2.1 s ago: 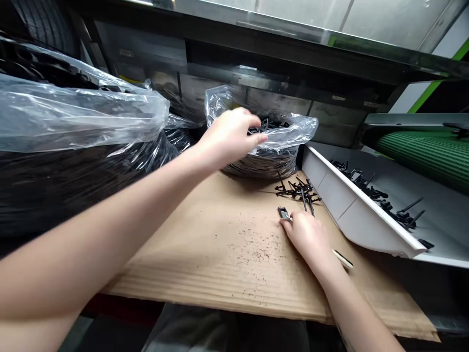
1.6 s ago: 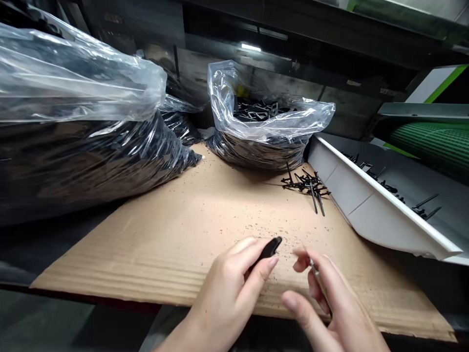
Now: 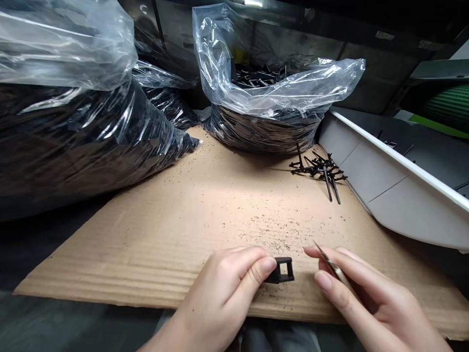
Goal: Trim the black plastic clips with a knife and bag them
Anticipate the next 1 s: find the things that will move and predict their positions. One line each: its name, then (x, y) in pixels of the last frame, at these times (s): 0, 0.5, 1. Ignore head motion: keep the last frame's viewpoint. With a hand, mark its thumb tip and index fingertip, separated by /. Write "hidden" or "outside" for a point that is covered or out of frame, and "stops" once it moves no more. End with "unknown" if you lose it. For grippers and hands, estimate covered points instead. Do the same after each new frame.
metal utility knife: (337, 273) (328, 276) (317, 279)
flat tapered black clip: (279, 270) (288, 271) (282, 257)
left hand: (271, 260)/(269, 296) (284, 265)/(287, 244) (278, 258)/(294, 263)

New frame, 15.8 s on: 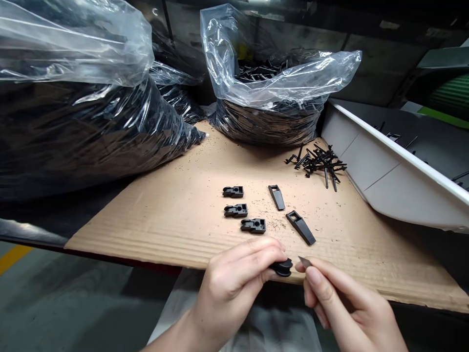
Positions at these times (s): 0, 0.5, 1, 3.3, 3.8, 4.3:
metal utility knife: (310, 268) (302, 279) (294, 261) hidden (292, 259) (313, 268)
chunky black plastic clip: (253, 226) (253, 226) (253, 226) (268, 251) (270, 256) (280, 263)
chunky black plastic clip: (281, 267) (282, 279) (277, 249) hidden hidden hidden
left hand: (273, 268)/(294, 264) (281, 277)/(298, 274) (280, 263)/(286, 237) (271, 261)/(283, 255) (269, 262)/(286, 252) (281, 268)/(291, 253)
right hand: (302, 276)/(300, 297) (299, 291)/(298, 324) (293, 278)/(289, 259) unknown

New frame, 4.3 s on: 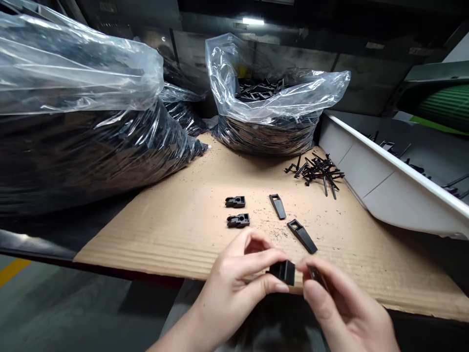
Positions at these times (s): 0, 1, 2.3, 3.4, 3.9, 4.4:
metal utility knife: (315, 276) (298, 262) (302, 274) hidden hidden hidden
chunky black plastic clip: (238, 221) (238, 221) (238, 221) (238, 221) (243, 221) (275, 255)
chunky black plastic clip: (283, 272) (277, 257) (285, 274) hidden hidden hidden
left hand: (284, 277)/(294, 262) (278, 260)/(291, 252) (268, 272)/(292, 266) unknown
right hand: (296, 277)/(290, 271) (302, 276)/(294, 263) (299, 281)/(300, 310) unknown

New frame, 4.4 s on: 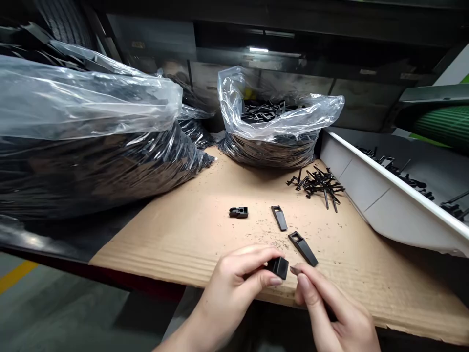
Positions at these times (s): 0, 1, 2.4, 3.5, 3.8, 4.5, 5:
metal utility knife: hidden (304, 290) (299, 267) (296, 283) (320, 320) (302, 281) (301, 305)
chunky black plastic clip: (277, 267) (278, 268) (278, 264) (280, 271) (281, 277) (283, 278) (284, 283)
left hand: (278, 275)/(291, 263) (277, 275)/(288, 260) (278, 272)/(292, 259) (278, 276)/(292, 267) (275, 278)/(293, 271) (270, 272)/(290, 270) (275, 279)/(295, 275)

